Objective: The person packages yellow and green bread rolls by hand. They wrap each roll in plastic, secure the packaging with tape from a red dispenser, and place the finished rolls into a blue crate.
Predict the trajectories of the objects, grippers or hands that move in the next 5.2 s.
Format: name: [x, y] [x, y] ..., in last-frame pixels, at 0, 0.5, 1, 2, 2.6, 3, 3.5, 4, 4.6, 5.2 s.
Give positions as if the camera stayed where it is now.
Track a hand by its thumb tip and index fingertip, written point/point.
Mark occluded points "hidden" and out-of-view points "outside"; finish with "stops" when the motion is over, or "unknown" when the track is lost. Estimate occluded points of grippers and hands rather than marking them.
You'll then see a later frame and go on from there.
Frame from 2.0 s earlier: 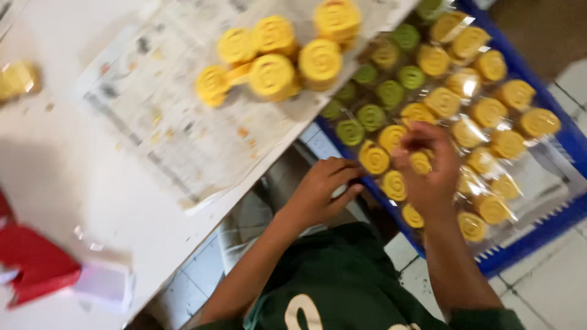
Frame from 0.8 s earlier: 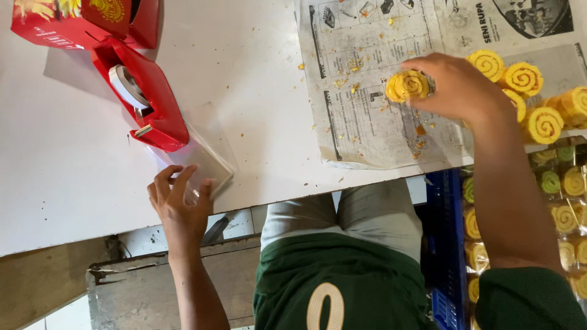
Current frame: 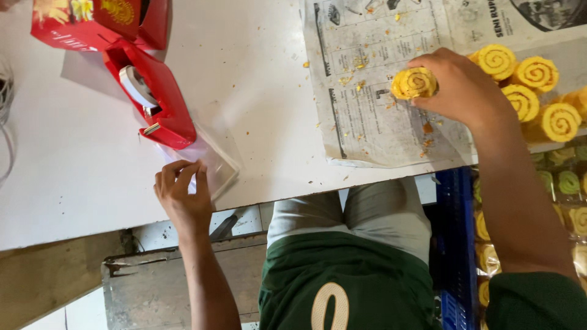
yellow swirl roll slice: [415, 83] [421, 68] [382, 101] [318, 131] [311, 131] stops
clear plastic wrapper: [209, 170] [212, 165] [321, 139] [320, 143] [317, 136] [319, 137] [317, 139] [313, 135] stops
left hand: [201, 167]/[201, 165] [201, 157]/[202, 156] [308, 159]/[315, 154] [303, 143]/[308, 125] [287, 144]/[284, 133] [290, 136]/[303, 115] [286, 136]/[288, 110] [301, 137]/[300, 124] [302, 139]/[306, 129] [300, 146]/[298, 137]
right hand: [416, 103]/[410, 68] [415, 90]/[416, 54] [374, 120]/[377, 77] [315, 147]/[319, 111] [339, 149]/[347, 132] [341, 140]/[350, 110] [322, 151]/[322, 130] [324, 135]/[323, 119] [324, 128]/[325, 120] [203, 136]/[201, 123]

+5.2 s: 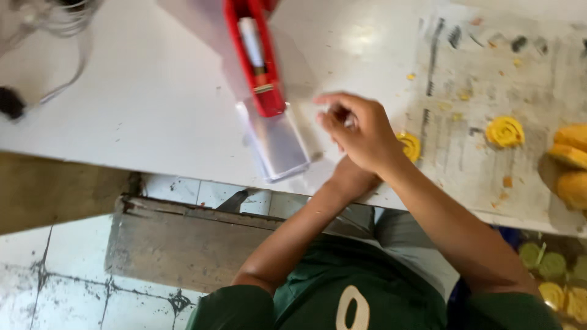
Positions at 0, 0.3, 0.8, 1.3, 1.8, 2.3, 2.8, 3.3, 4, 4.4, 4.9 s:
yellow swirl roll slice: [407, 147] [409, 143] [406, 147] [404, 146] [408, 148] [411, 147] [411, 147] [412, 146] [439, 154] [538, 283] outside
clear plastic wrapper: [407, 148] [407, 148] [407, 148] [404, 147] [406, 152] [408, 151] [408, 150] [409, 149] [422, 150] [514, 269] outside
piece of clear tape: hidden hidden [261, 87] [268, 121] [419, 148] [413, 150] [410, 149] hidden hidden hidden hidden
left hand: [384, 155]/[386, 146] [384, 153]/[385, 146] [398, 155]/[397, 150] [397, 150]/[400, 145] [396, 155]/[401, 148] [399, 152]/[404, 146] [400, 152]/[405, 144] [401, 152]/[405, 145] [408, 155]/[404, 130] [492, 265]/[502, 236] outside
right hand: [320, 117]/[317, 103] [267, 75]/[268, 83] [262, 95]/[263, 97] [267, 127]/[267, 120] [427, 148]/[421, 147] [420, 153]/[417, 150] [414, 152]/[418, 152] [411, 146]/[429, 136] [424, 161]/[440, 153] [519, 280]/[535, 272] outside

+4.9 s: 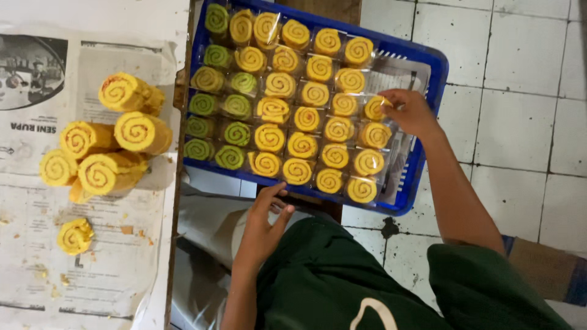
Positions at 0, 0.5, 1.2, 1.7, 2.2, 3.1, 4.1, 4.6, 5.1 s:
yellow swirl roll slice: [75, 237] [75, 237] [75, 237] [75, 237] [75, 237] [69, 241] [93, 313] stops
left hand: [291, 206]/[285, 184] [268, 204]/[263, 184] outside outside outside outside outside outside outside
right hand: [383, 111]/[380, 96] [383, 107]/[383, 87] outside outside outside [66, 265]/[17, 247] [94, 329]/[71, 317] outside outside/[73, 325]

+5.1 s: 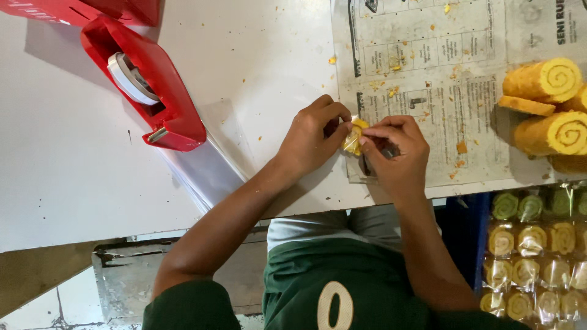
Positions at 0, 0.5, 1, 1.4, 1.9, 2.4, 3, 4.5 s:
yellow swirl roll slice: [355, 136] [352, 136] [354, 136] [357, 136] [338, 147] [353, 139] [363, 132] [356, 138]
clear plastic wrapper: [355, 138] [352, 139] [355, 137] [356, 138] [331, 152] [347, 143] [360, 136] [354, 142]
piece of clear tape: hidden hidden hidden hidden hidden [136, 125] [186, 164] [355, 141]
left hand: [345, 124]/[348, 122] [332, 129]/[337, 110] [343, 126]/[342, 123] [347, 126]/[348, 124] [297, 135]/[298, 134] [305, 119]/[304, 117] [353, 126]/[357, 118] [346, 129]/[349, 124]
right hand: [361, 137]/[366, 130] [362, 135]/[369, 126] [363, 135]/[365, 127] [369, 133]/[370, 123] [163, 149]/[173, 136] [140, 135]/[146, 138] [187, 163]/[190, 161] [369, 148]/[358, 142]

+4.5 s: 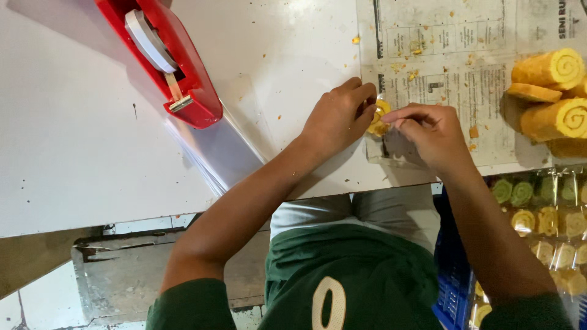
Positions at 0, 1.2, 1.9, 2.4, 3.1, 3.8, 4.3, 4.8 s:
yellow swirl roll slice: [379, 118] [377, 118] [422, 137] [546, 260] [542, 303] hidden hidden hidden
clear plastic wrapper: [380, 120] [378, 119] [422, 137] [547, 260] [542, 303] hidden hidden hidden
piece of clear tape: [382, 119] [381, 101] hidden hidden hidden hidden hidden hidden
left hand: [371, 107]/[374, 103] [371, 108]/[371, 104] [420, 135]/[411, 89] [546, 264]/[556, 240] [559, 301]/[575, 292] [546, 275]/[557, 258] [348, 191]/[351, 177] [234, 170]/[233, 171]
right hand: [397, 125]/[385, 120] [387, 93]/[399, 76] [421, 146]/[439, 125] [542, 265]/[553, 255] [542, 304]/[554, 303] [570, 246]/[580, 241] [391, 163]/[393, 146] [373, 159]/[379, 136]

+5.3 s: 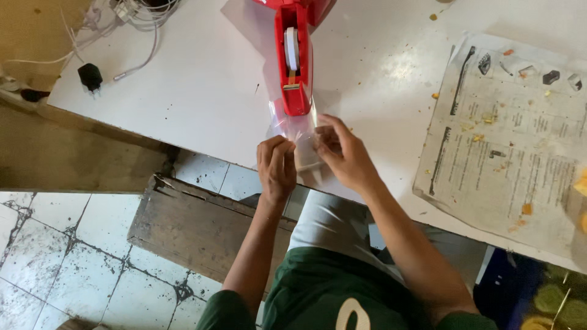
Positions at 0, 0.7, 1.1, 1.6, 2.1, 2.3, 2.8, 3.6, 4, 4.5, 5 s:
yellow swirl roll slice: outside outside outside [566, 182] [466, 172] [463, 172] [463, 172] [463, 172] [463, 172] [455, 170] [452, 170]
clear plastic wrapper: [301, 136] [453, 173] [439, 179] [436, 172] [448, 177] [456, 179] [452, 175] [449, 178] [454, 175] stops
left hand: [291, 146]/[294, 148] [428, 167]/[441, 163] [433, 174]/[454, 167] [433, 160]/[444, 143] [421, 170]/[433, 150] [425, 164]/[430, 158] [426, 156]/[436, 145] [428, 156]/[438, 141] [435, 156]/[439, 141] [441, 168]/[453, 161] [444, 169]/[454, 160]
right hand: [317, 149]/[318, 118] [470, 171]/[502, 159] [584, 192]/outside [552, 191]/[579, 182] [471, 181]/[506, 160] [480, 199]/[512, 191] [455, 186]/[485, 160] [468, 195]/[482, 188] [471, 189]/[482, 180] [460, 177]/[486, 159] [461, 172]/[471, 170]

